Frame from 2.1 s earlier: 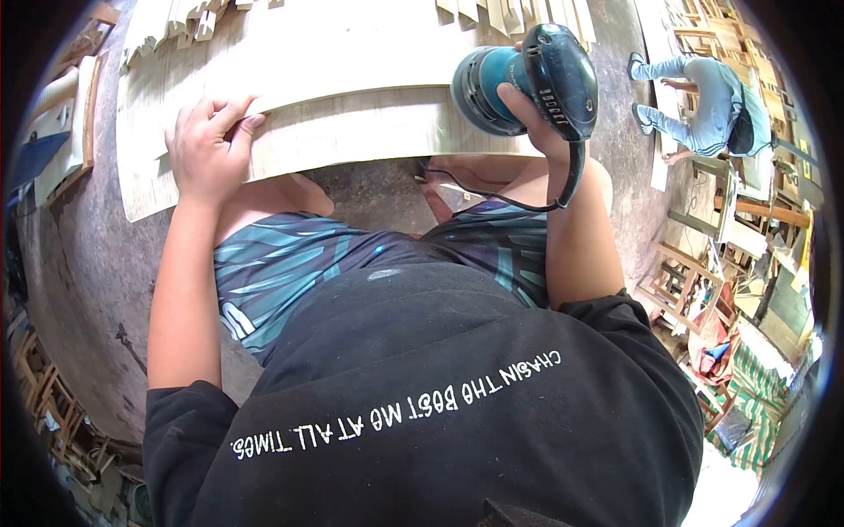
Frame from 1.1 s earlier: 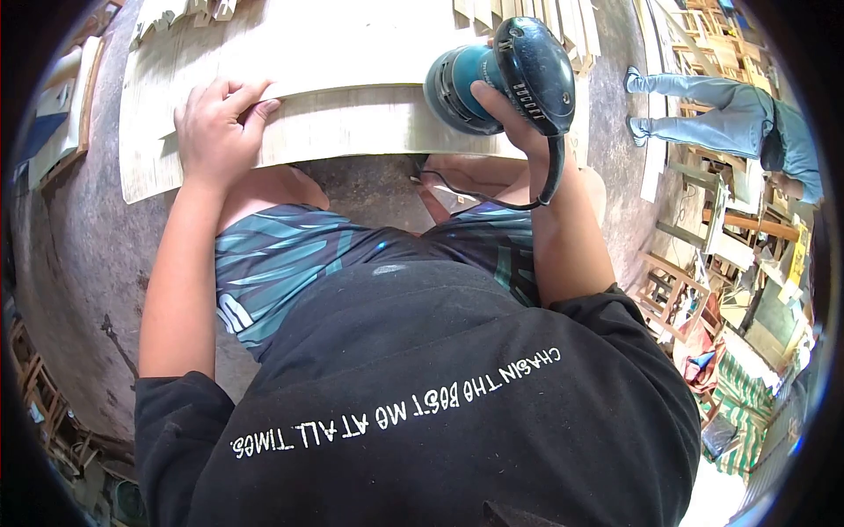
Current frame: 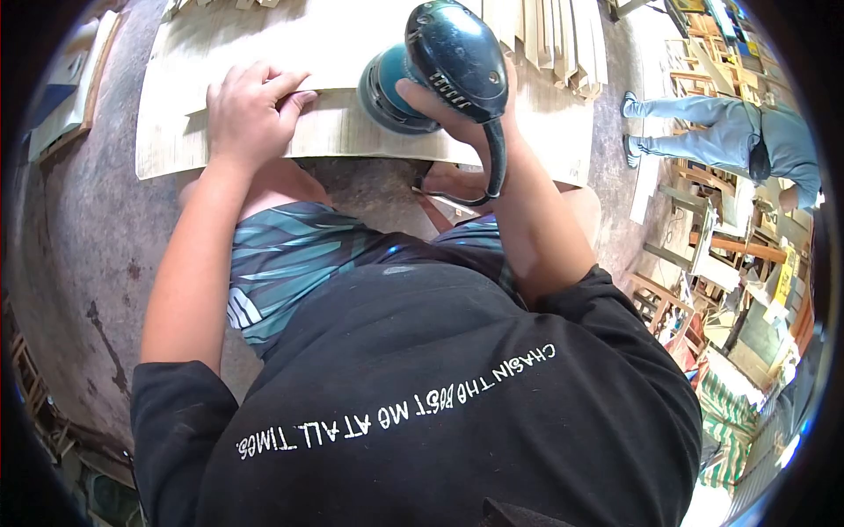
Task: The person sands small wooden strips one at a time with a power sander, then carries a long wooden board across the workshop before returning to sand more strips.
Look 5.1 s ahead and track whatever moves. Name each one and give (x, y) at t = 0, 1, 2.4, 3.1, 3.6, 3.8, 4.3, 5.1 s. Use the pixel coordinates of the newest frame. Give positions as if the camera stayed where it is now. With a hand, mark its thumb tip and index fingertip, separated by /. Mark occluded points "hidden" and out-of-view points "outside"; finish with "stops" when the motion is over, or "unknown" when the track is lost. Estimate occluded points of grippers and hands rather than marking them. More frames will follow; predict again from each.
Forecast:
teal and black orbital sander: (437, 69) (571, 108) (513, 81) (427, 63) (429, 57) (470, 65) (537, 95) (482, 75)
thin pale wooden strip: (346, 82) (381, 81) (376, 83) (339, 84) (330, 88) (361, 84) (382, 83) (372, 85)
right hand: (396, 93)/(423, 48) (548, 107)/(569, 81) (477, 93)/(507, 55) (395, 99)/(416, 38) (400, 95)/(423, 31) (439, 91)/(455, 47) (506, 105)/(530, 65) (445, 101)/(466, 48)

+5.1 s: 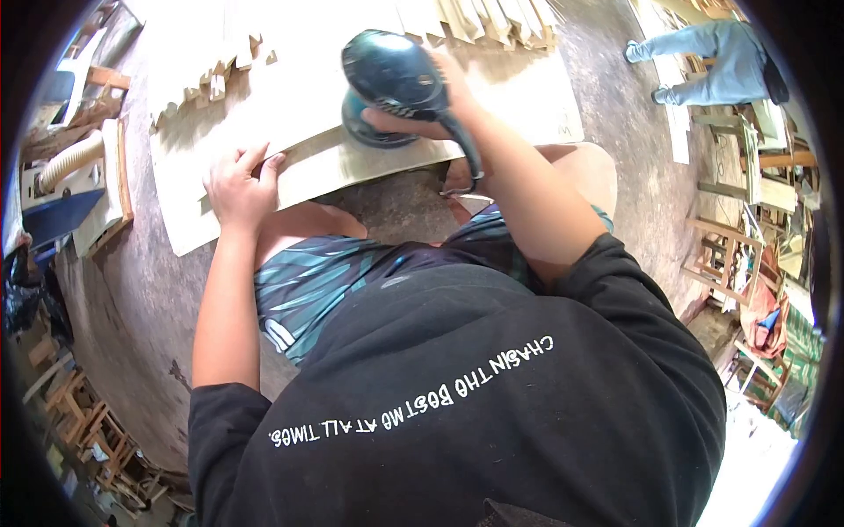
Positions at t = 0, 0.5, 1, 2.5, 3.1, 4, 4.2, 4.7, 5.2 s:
teal and black orbital sander: (392, 82) (320, 100) (329, 88) (364, 84) (403, 77) (339, 87) (340, 71) (317, 75) (432, 73)
thin pale wooden strip: (328, 125) (285, 146) (295, 140) (317, 131) (321, 130) (302, 139) (306, 136) (294, 140) (325, 127)
right hand: (367, 121)/(369, 66) (315, 142)/(303, 81) (319, 128)/(325, 86) (348, 121)/(350, 71) (382, 121)/(379, 64) (320, 134)/(326, 76) (318, 117)/(325, 64) (303, 113)/(307, 75) (405, 106)/(418, 53)

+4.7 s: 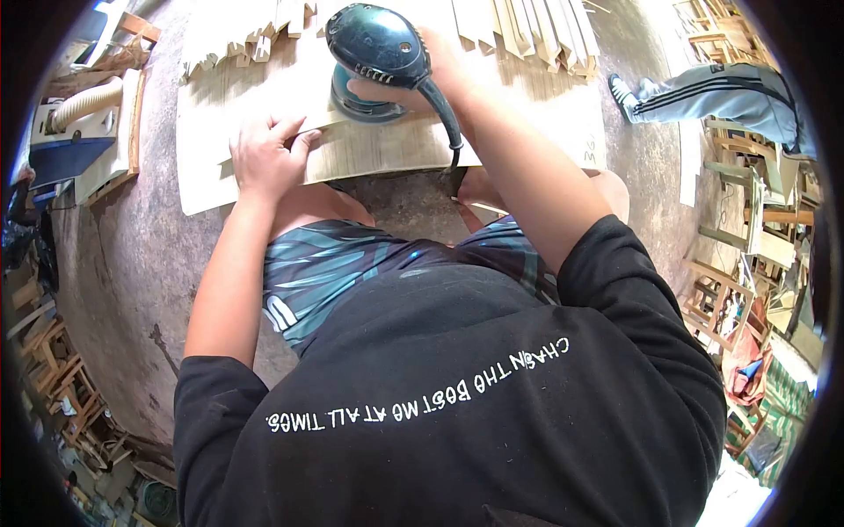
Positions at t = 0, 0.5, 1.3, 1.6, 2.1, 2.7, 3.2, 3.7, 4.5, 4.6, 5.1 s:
teal and black orbital sander: (376, 57) (486, 80) (366, 76) (466, 72) (489, 72) (369, 79) (483, 72) (388, 81) (457, 75) (416, 74) (424, 76)
thin pale wooden strip: (332, 117) (366, 111) (442, 107) (371, 112) (361, 113) (324, 121) (349, 115) (330, 120) (368, 112) (351, 115) (354, 116)
right hand: (355, 91)/(364, 54) (455, 106)/(474, 58) (348, 113)/(357, 46) (438, 99)/(454, 57) (465, 96)/(479, 49) (350, 111)/(352, 51) (458, 94)/(472, 60) (365, 111)/(373, 51) (430, 103)/(443, 59) (394, 106)/(400, 68) (398, 108)/(407, 65)

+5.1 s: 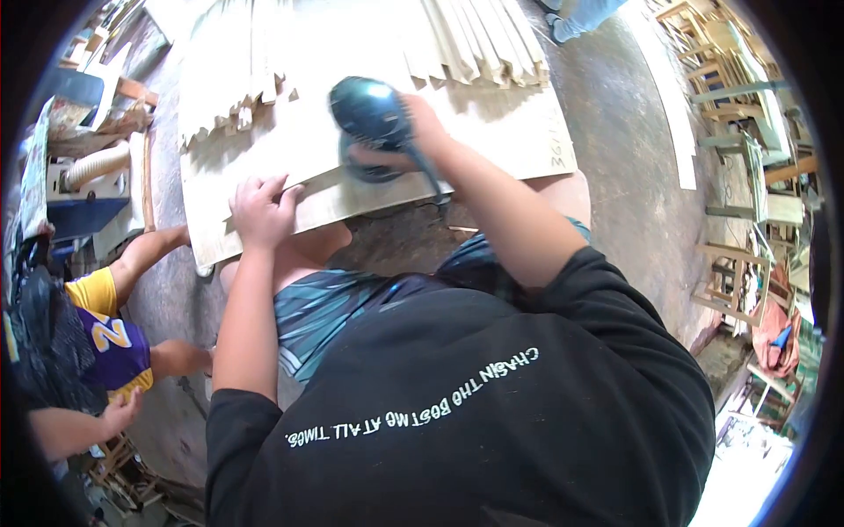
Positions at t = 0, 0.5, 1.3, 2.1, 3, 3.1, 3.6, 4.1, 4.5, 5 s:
teal and black orbital sander: (371, 124) (396, 116) (335, 136) (340, 153) (366, 133) (390, 123) (373, 135) (437, 115) (470, 136) (476, 121)
thin pale wooden strip: (331, 166) (336, 163) (311, 173) (306, 182) (306, 183) (311, 184) (319, 183) (328, 167) (342, 163) (242, 116)
left hand: (297, 191)/(284, 179) (297, 189)/(286, 180) (298, 189)/(285, 179) (296, 194)/(286, 182) (301, 192)/(289, 180) (305, 191)/(292, 179) (304, 189)/(290, 177) (305, 190)/(290, 179) (371, 166)/(363, 148) (237, 72)/(176, 58)
right hand: (353, 157)/(357, 117) (376, 150)/(385, 108) (324, 173)/(321, 132) (330, 186)/(322, 144) (358, 150)/(350, 105) (379, 138)/(373, 95) (358, 158)/(361, 106) (417, 134)/(427, 91) (446, 145)/(466, 96) (455, 132)/(473, 88)

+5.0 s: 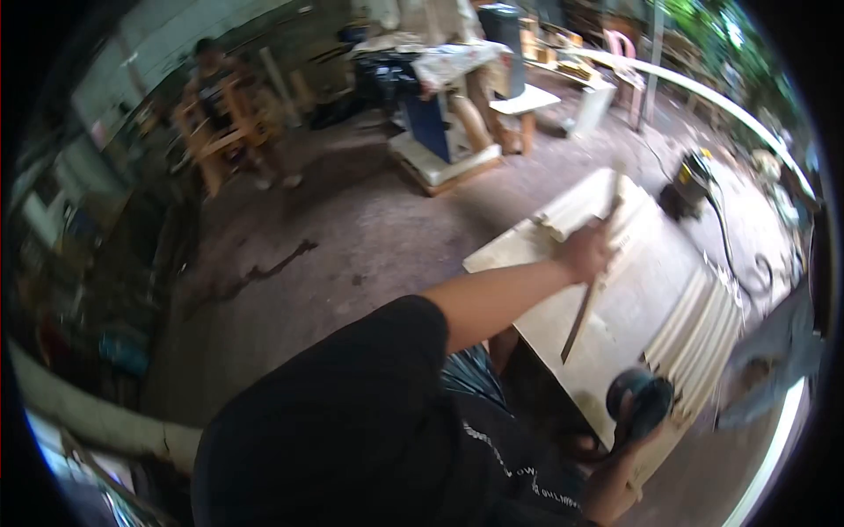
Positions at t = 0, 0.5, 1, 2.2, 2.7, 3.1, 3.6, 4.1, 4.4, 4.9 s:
teal and black orbital sander: (641, 402) (638, 403) (632, 394) (625, 356) (603, 335) (646, 401) (641, 395) (639, 389) (610, 354) (598, 331)
thin pale wooden strip: (596, 270) (542, 318) (553, 322) (574, 333) (564, 328) (583, 346) (575, 342) (573, 341) (568, 338) (555, 327)
left hand: (618, 255)/(614, 208) (548, 306)/(537, 273) (549, 326)/(547, 305) (554, 327)/(555, 315) (552, 327)/(555, 317) (550, 323)/(550, 313) (540, 316)/(541, 304) stops
right hand: (629, 395)/(658, 387) (626, 396)/(653, 389) (619, 386)/(645, 378) (607, 352)/(626, 347) (584, 339)/(619, 323) (632, 393)/(653, 391) (624, 387)/(645, 384) (621, 382)/(644, 378) (590, 349)/(614, 340) (581, 332)/(602, 327)

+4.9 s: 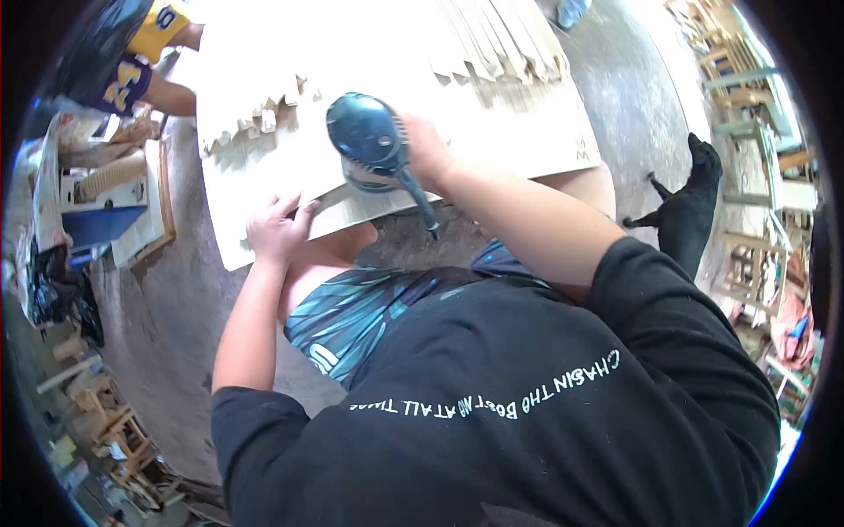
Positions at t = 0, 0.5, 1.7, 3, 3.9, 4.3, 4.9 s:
teal and black orbital sander: (368, 138) (447, 122) (446, 116) (435, 118) (440, 120) (394, 136) (445, 114)
thin pale wooden strip: (338, 183) (352, 176) (365, 167) (366, 167) (350, 174) (341, 177) (358, 167)
right hand: (356, 167)/(365, 128) (423, 147)/(434, 107) (425, 143)/(431, 100) (418, 146)/(422, 108) (425, 149)/(425, 101) (380, 166)/(373, 111) (426, 141)/(431, 100)

